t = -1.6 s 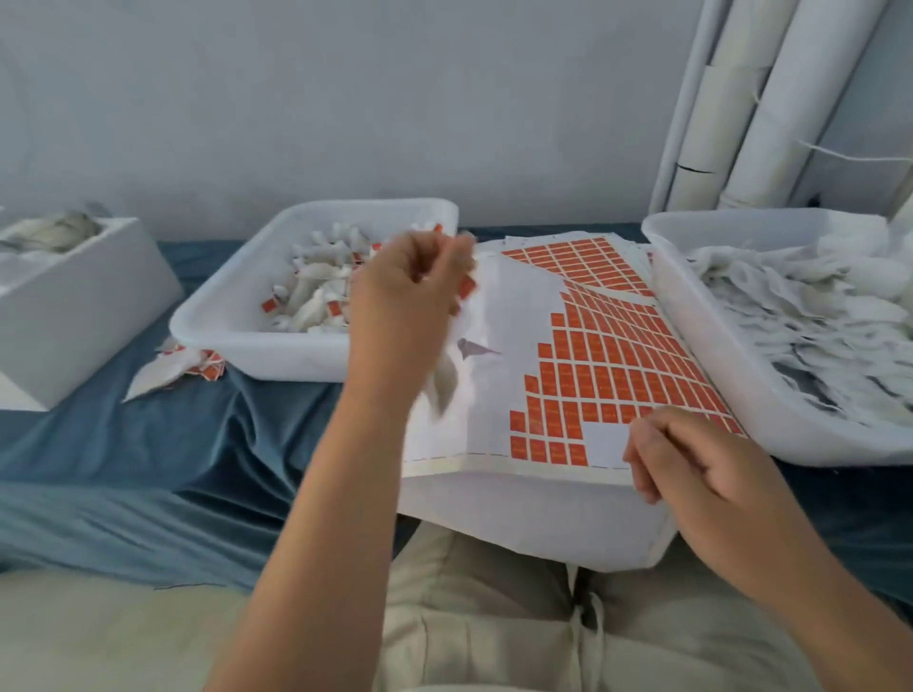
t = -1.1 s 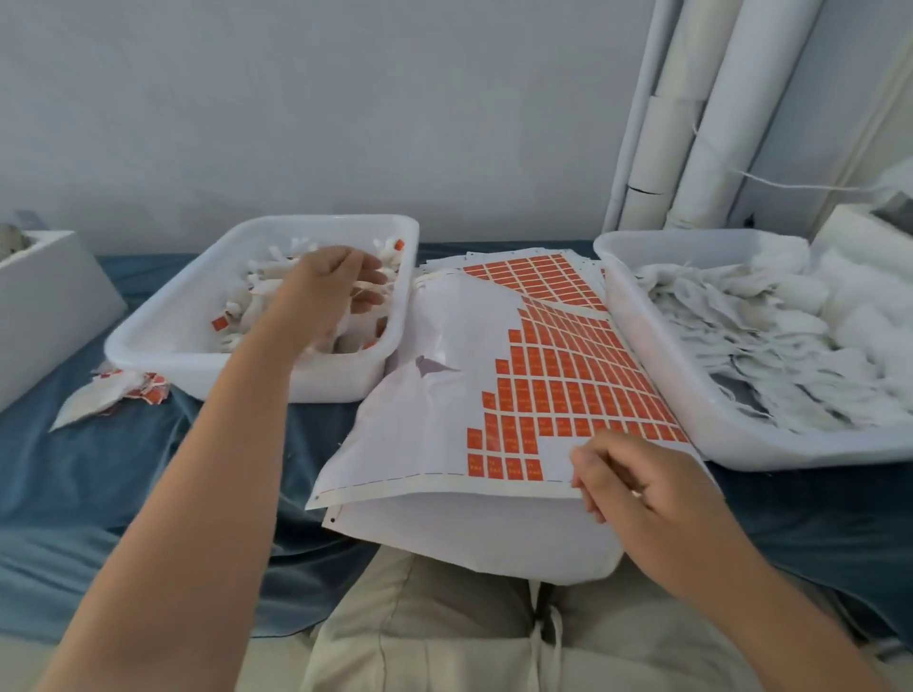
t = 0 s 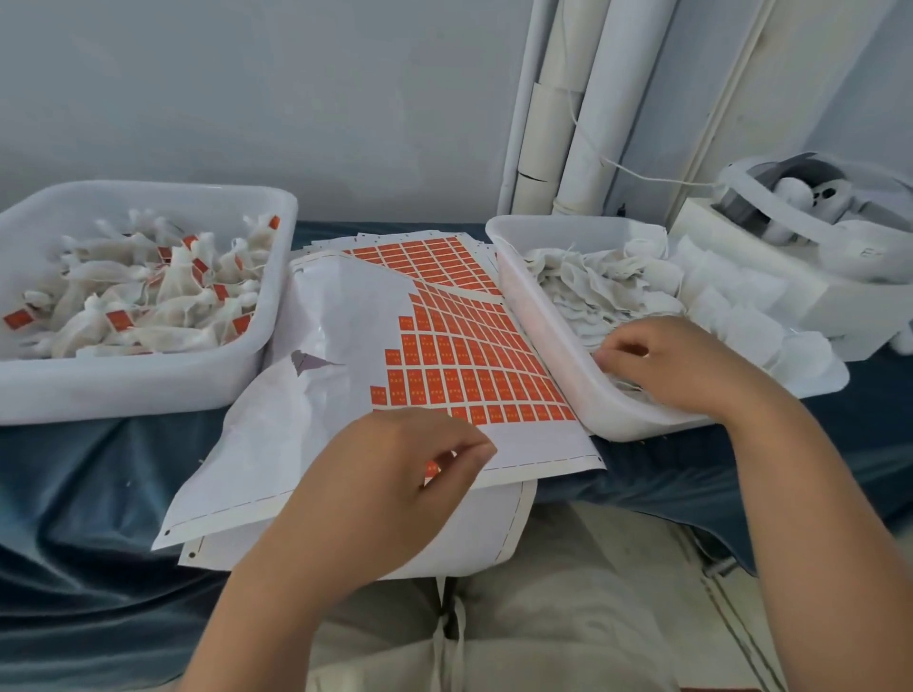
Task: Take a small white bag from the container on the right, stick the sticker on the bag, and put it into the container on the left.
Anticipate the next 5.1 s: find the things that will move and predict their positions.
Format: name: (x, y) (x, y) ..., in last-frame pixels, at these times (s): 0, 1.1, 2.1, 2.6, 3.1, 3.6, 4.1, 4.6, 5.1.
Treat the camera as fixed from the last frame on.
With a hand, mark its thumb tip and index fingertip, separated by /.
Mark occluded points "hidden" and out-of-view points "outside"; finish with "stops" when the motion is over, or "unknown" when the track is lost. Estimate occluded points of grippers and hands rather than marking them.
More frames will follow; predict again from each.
small white drawstring bag: hidden (480, 445) (492, 520) (494, 526) (521, 513) (502, 482) (518, 505) (526, 509) (517, 511)
left hand: (492, 441)/(488, 461) (503, 428)/(499, 475) (458, 401)/(482, 429) (393, 376)/(411, 401) (475, 430)/(471, 438) (476, 465)/(473, 481) (473, 431)/(478, 440) (474, 457)/(478, 453) (471, 457)/(470, 467)
right hand: (597, 355)/(597, 375) (545, 373)/(524, 396) (493, 409)/(431, 481) (464, 453)/(464, 517) (494, 441)/(448, 456) (485, 447)/(494, 507) (494, 443)/(482, 510) (500, 442)/(508, 498) (491, 445)/(494, 501)

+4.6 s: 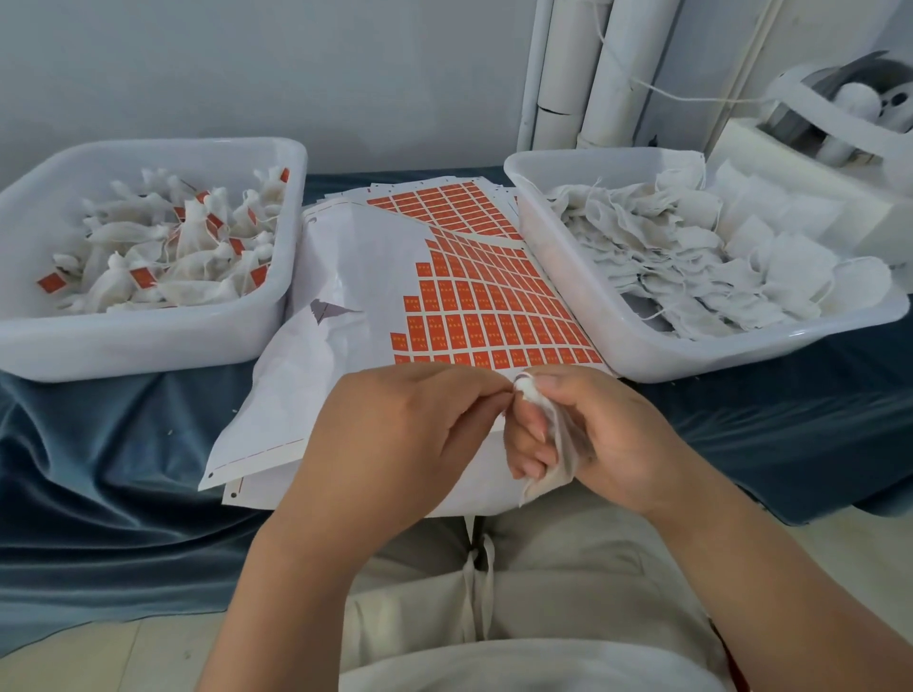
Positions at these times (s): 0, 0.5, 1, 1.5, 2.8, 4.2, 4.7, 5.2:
small white drawstring bag: (551, 442) (541, 445) (556, 458) (557, 471) (536, 402) (532, 410) (547, 385) (530, 395)
left hand: (496, 392)/(500, 390) (493, 393)/(493, 404) (509, 399)/(526, 412) (505, 419)/(500, 421) (464, 405)/(471, 423) (488, 351)/(499, 372) (485, 358)/(477, 384) (484, 374)/(488, 362)
right hand: (522, 379)/(532, 432) (514, 384)/(518, 436) (507, 389)/(538, 430) (504, 406)/(536, 437) (536, 354)/(521, 409) (520, 344)/(509, 329) (550, 321)/(529, 315) (522, 339)/(517, 328)

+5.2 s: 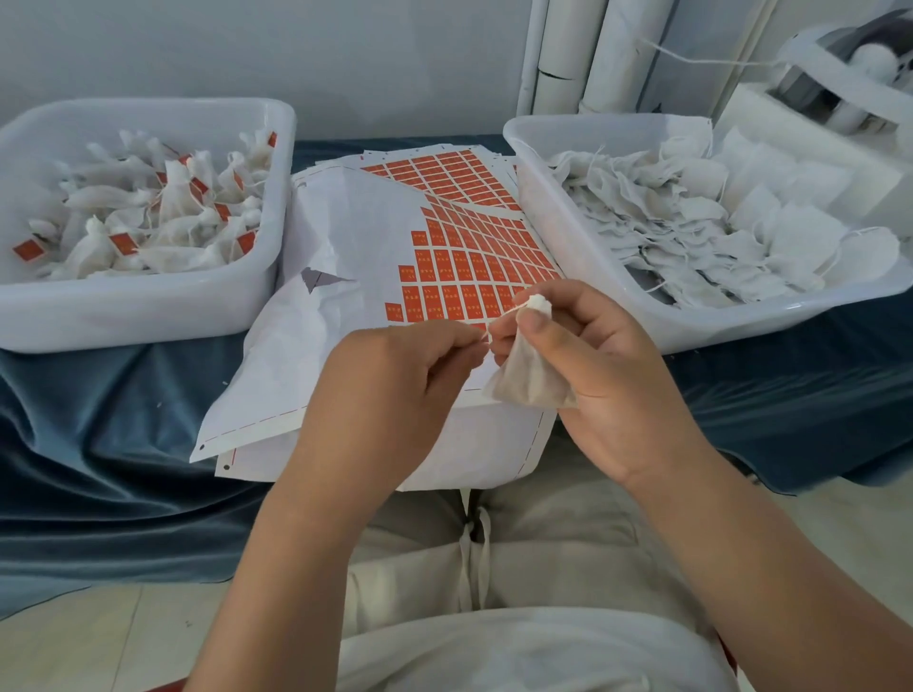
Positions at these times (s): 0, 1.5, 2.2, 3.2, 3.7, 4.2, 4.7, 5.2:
small white drawstring bag: (529, 365) (533, 391) (553, 417) (519, 437) (512, 435) (539, 524) (530, 427) (481, 433)
sheet of orange stickers: (408, 291) (408, 291) (408, 291) (432, 287) (422, 294) (407, 291) stops
small orange sticker: (450, 382) (450, 382) (450, 382) (465, 360) (421, 386) (392, 298) (456, 318) (469, 322)
left hand: (482, 343)/(486, 331) (472, 310)/(489, 346) (446, 462)/(402, 506) (470, 368)/(458, 372) (454, 360)/(437, 396) (348, 284)/(378, 301) (422, 297)/(442, 308) (435, 322)/(465, 327)
right hand: (522, 306)/(517, 295) (527, 312)/(520, 331) (529, 340)/(498, 345) (490, 352)/(491, 389) (476, 365)/(474, 345) (466, 482)/(435, 494) (496, 352)/(478, 299) (476, 362)/(471, 308)

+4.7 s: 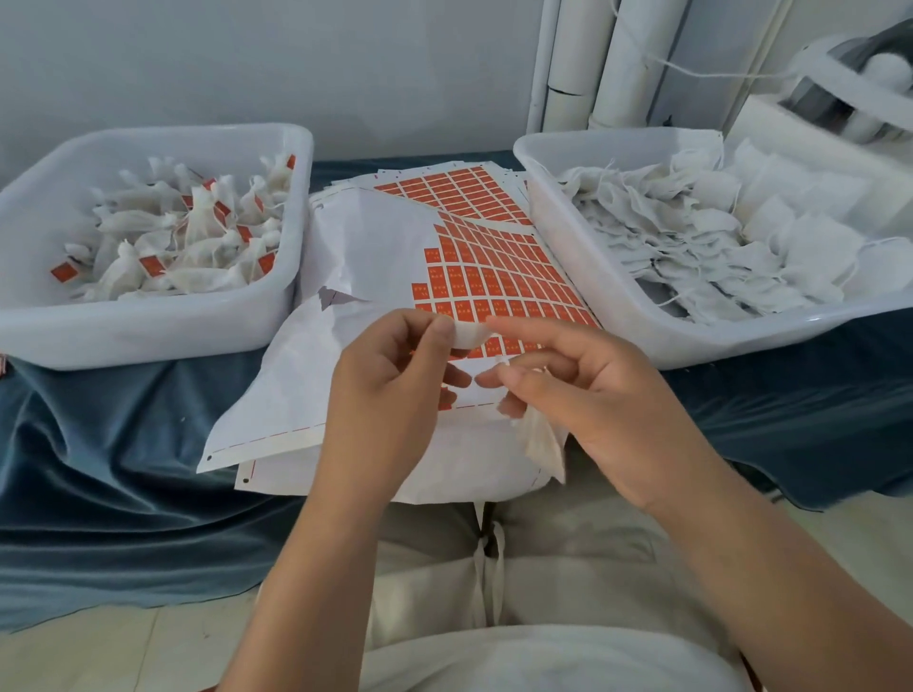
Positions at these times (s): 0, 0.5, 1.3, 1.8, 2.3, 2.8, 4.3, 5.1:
small white drawstring bag: (542, 442) (494, 449) (494, 435) (495, 428) (454, 453) (453, 473) (456, 469) hidden
small orange sticker: (468, 334) (481, 338) (511, 357) (517, 367) (509, 360) (523, 380) (515, 354) (97, 75)
left hand: (435, 314)/(454, 325) (447, 338)/(477, 342) (487, 338)/(506, 366) (488, 337)/(508, 364) (467, 333)/(508, 351) (519, 354)/(529, 380) (500, 340)/(518, 361) (79, 63)/(90, 75)
right hand: (508, 368)/(489, 316) (488, 378)/(482, 325) (529, 333)/(533, 284) (523, 337)/(526, 303) (531, 333)/(533, 315) (532, 332)/(527, 312) (516, 351)/(510, 373) (570, 290)/(511, 362)

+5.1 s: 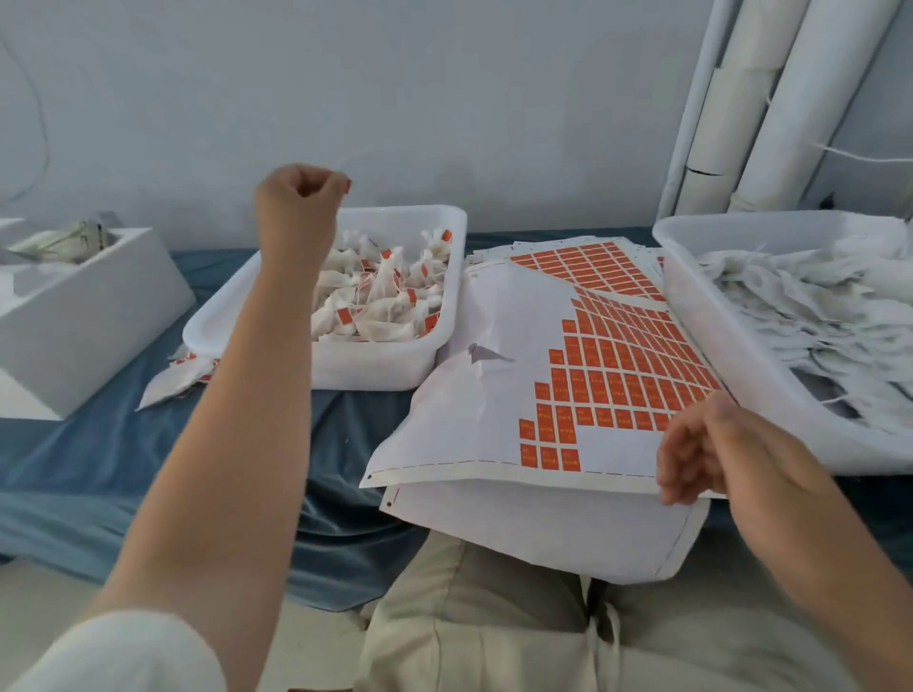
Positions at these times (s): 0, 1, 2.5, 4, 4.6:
small white drawstring bag: hidden hidden (675, 461) (675, 528) (680, 533)
left hand: (338, 179)/(341, 185) (667, 394)/(669, 424) (655, 409)/(677, 405) (608, 399)/(623, 412) (646, 468)/(636, 490)
right hand: (731, 384)/(656, 442) (832, 351)/(823, 409) (653, 433)/(618, 436) (644, 474)/(588, 467) (649, 472)/(639, 527)

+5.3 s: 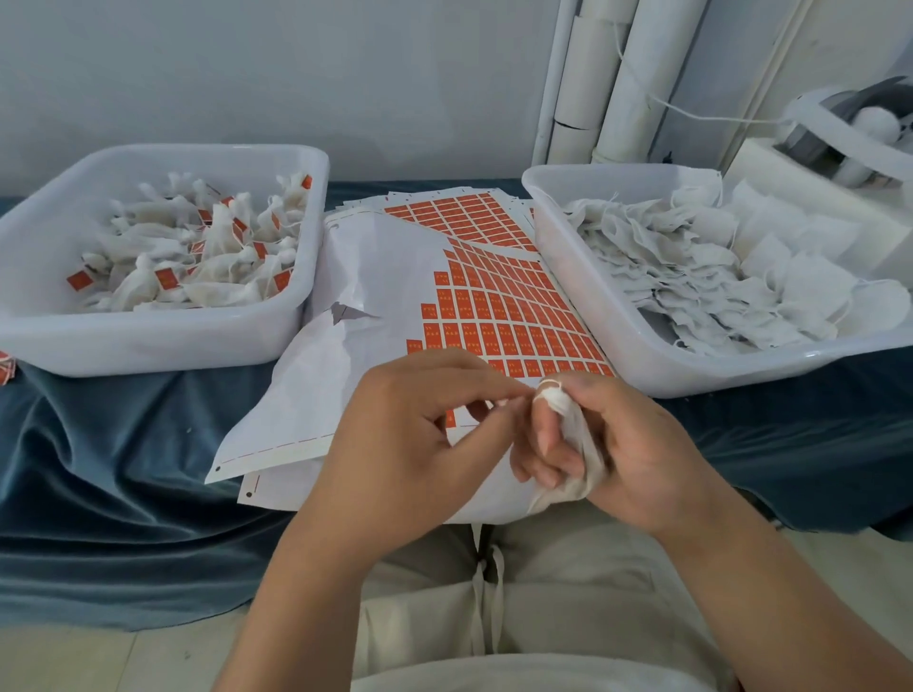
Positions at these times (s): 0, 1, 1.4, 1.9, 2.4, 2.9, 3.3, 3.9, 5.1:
small white drawstring bag: (573, 454) (577, 469) (590, 490) (583, 477) (574, 470) (542, 462) (527, 445) (515, 452) (537, 439)
left hand: (514, 400)/(538, 398) (513, 406)/(512, 415) (533, 429)/(545, 448) (531, 407)/(527, 408) (519, 407)/(517, 415) (500, 422)/(503, 454) (488, 400)/(486, 436) (480, 400)/(478, 414) (489, 388)/(493, 399)
right hand: (542, 380)/(533, 445) (537, 393)/(524, 442) (509, 411)/(510, 455) (516, 408)/(532, 432) (525, 404)/(548, 428) (513, 385)/(514, 441) (509, 390)/(480, 409) (493, 402)/(507, 368) (534, 356)/(523, 382)

